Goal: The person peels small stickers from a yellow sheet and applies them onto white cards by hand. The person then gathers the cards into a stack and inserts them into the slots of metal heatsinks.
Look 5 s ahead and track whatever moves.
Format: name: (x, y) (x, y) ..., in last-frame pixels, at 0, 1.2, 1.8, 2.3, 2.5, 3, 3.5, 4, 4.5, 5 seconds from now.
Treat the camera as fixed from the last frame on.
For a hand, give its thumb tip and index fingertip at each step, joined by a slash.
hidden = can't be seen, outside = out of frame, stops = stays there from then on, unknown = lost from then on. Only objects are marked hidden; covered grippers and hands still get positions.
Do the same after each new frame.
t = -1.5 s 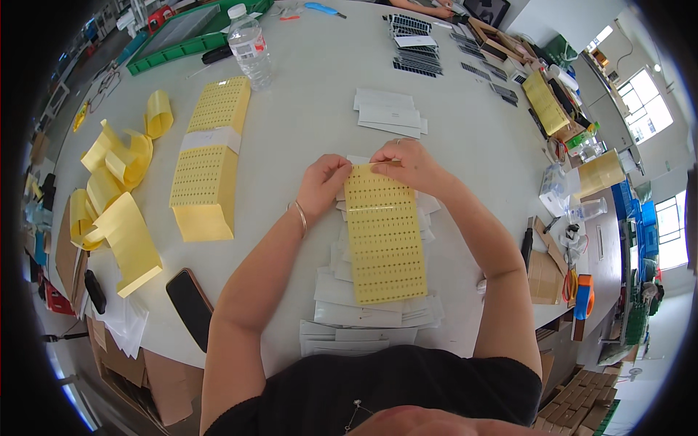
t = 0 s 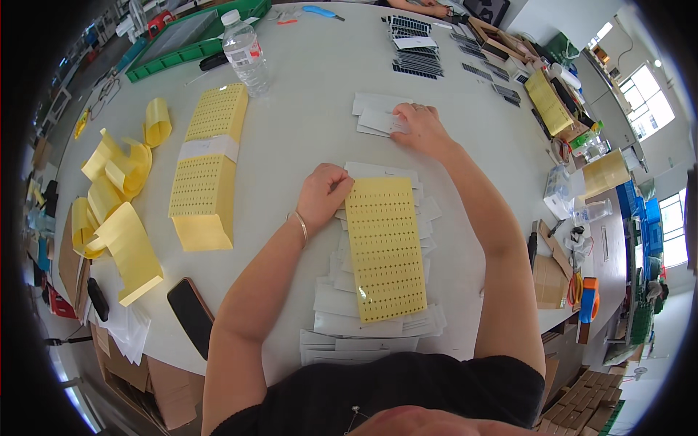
yellow sticker sheet: (385, 249) (365, 224) (366, 224) (368, 227) (363, 209) (364, 212) (368, 214) (373, 196) (367, 211) (367, 199)
white card: (383, 122) (380, 159) stops
left hand: (348, 182)/(344, 184) (330, 184)/(331, 187) (329, 185)/(331, 186) (334, 184)/(334, 186) (327, 186)/(326, 187) (328, 185)/(329, 187) (332, 184)/(332, 186) (336, 187)/(338, 187) (332, 185)/(332, 186) (328, 177)/(331, 180)
right hand: (395, 134)/(397, 114) (560, 334)/(494, 340) (576, 331)/(532, 336) (531, 343)/(493, 342) (522, 339)/(493, 332) (510, 338)/(498, 325) (513, 336)/(504, 322) (532, 330)/(517, 328) (582, 308)/(548, 313) (481, 310)/(479, 307)

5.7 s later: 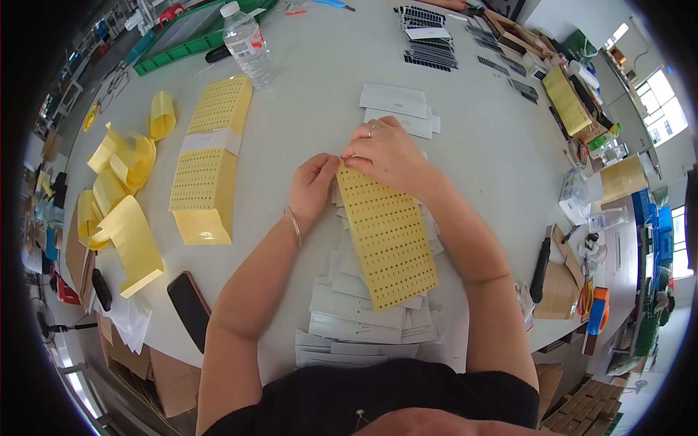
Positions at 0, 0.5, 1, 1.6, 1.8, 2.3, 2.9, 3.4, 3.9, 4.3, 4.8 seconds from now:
white card: (401, 124) (401, 124) (401, 124) (394, 125) (395, 124) (395, 141) hidden hidden hidden hidden hidden
left hand: (333, 159)/(339, 169) (345, 164)/(343, 171) (347, 165)/(343, 174) (350, 168)/(345, 173) (352, 169)/(347, 173) (352, 169)/(346, 174) (349, 167)/(347, 172) stops
right hand: (350, 162)/(351, 157) (405, 107)/(406, 105) (408, 117)/(408, 116) (414, 140)/(416, 126) (416, 140)/(417, 125) (412, 142)/(416, 135) (388, 163)/(386, 157) (361, 174)/(361, 167) (356, 175)/(358, 171) (410, 97)/(408, 98) (397, 99)/(397, 87)

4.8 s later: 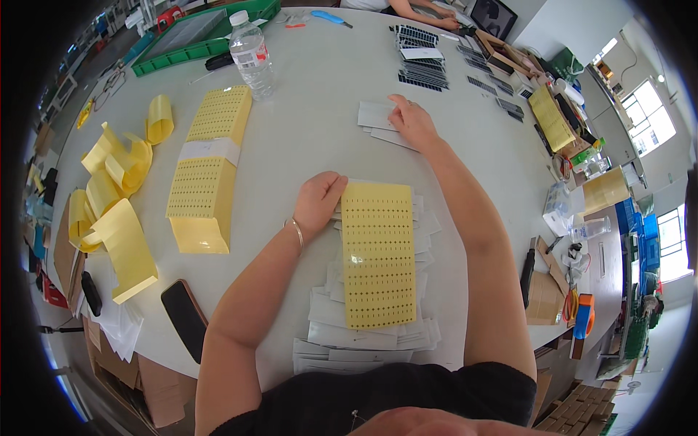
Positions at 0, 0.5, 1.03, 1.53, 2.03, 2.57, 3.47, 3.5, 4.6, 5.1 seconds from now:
yellow sticker sheet: (378, 255) (380, 257) (374, 225) (366, 227) (366, 227) (363, 229) (368, 230) (366, 230) (359, 260) (359, 258)
white card: (380, 117) (379, 135) hidden hidden hidden hidden hidden hidden (373, 175) (373, 175)
left hand: (343, 179)/(334, 192) (344, 182)/(337, 190) (316, 167)/(315, 175) (312, 163)/(313, 171) (327, 173)/(320, 156) (335, 177)/(333, 163) (333, 178)/(333, 167) (331, 174)/(331, 165) (353, 192)/(348, 194) (353, 191)/(347, 197)
right hand: (390, 118)/(390, 106) (387, 150)/(390, 132) (391, 162)/(385, 155) (381, 173)/(378, 147) (382, 178)/(374, 163) (381, 179)/(374, 162) (384, 177)/(383, 168) (383, 178)/(382, 170) (378, 187)/(373, 179) (392, 148)/(392, 146)

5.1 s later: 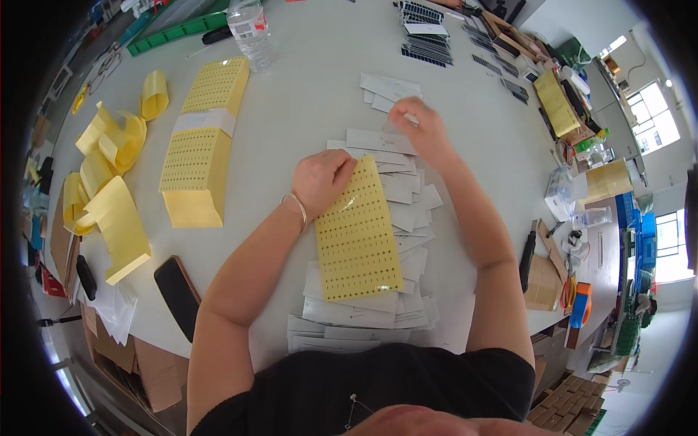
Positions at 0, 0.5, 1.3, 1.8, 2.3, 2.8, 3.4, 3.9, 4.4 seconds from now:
white card: (389, 88) (383, 87) (372, 133) (370, 131) (370, 131) (370, 131) hidden hidden hidden
white card: (385, 106) (385, 106) (385, 106) (385, 106) (385, 106) (400, 113) (380, 137) (370, 133) (370, 133)
right hand: (393, 119)/(393, 117) (395, 91)/(398, 82) (391, 128)/(386, 128) (369, 161)/(370, 157) (423, 107)/(424, 105) (415, 118)/(419, 100) (402, 141)/(399, 130) (361, 170)/(366, 169) (399, 90)/(400, 86)

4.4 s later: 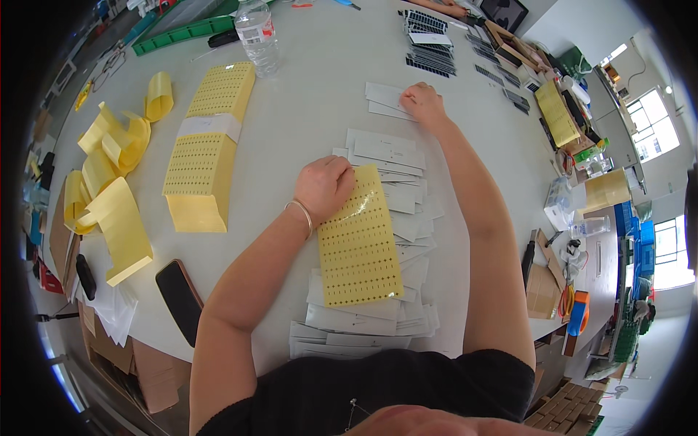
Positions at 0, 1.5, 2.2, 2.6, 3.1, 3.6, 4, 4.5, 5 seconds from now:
yellow sticker sheet: (359, 238) (360, 236) (361, 238) (362, 237) (361, 236) (361, 232) (359, 208) (307, 104) (276, 128)
white card: (388, 96) (384, 142) stops
white card: hidden (391, 95) (391, 95) (391, 95) (388, 93) (386, 91) (386, 109) (429, 129) (452, 158)
white card: (387, 111) (393, 110) (398, 111) (398, 111) (398, 111) (394, 108) (388, 126) (425, 144) (441, 167)
left hand: (348, 171)/(345, 175) (346, 169)/(344, 173) (346, 170)/(342, 175) (343, 167)/(339, 172) (341, 170)/(340, 172) (339, 166)/(338, 168) (330, 144)/(321, 161) (263, 130)/(272, 130) (326, 284)/(321, 244)
right hand: (403, 100)/(404, 96) (408, 104)/(408, 104) (363, 169)/(362, 164) (369, 149)/(371, 147) (402, 87)/(402, 89) (395, 102)/(398, 79) (386, 131)/(394, 106) (423, 149)/(438, 129) (442, 176)/(459, 159)

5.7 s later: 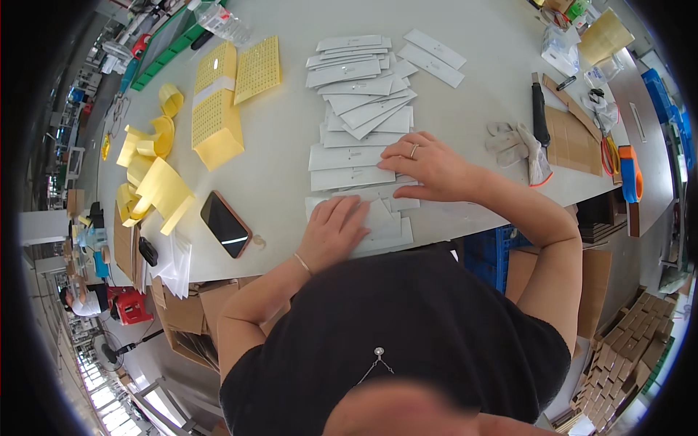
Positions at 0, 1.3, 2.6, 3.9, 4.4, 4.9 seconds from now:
white card: (376, 196) (393, 184) (345, 152) (349, 175) (345, 178) (347, 141)
left hand: (364, 234)/(364, 204) (366, 249)/(361, 214) (369, 255)/(358, 210) (372, 257)/(366, 217) (366, 260)/(367, 221) (359, 254)/(368, 222)
right hand: (400, 190)/(385, 169) (429, 187)/(413, 174) (362, 184)/(347, 143) (361, 191)/(344, 153) (363, 185)/(355, 165) (373, 165)/(371, 153)

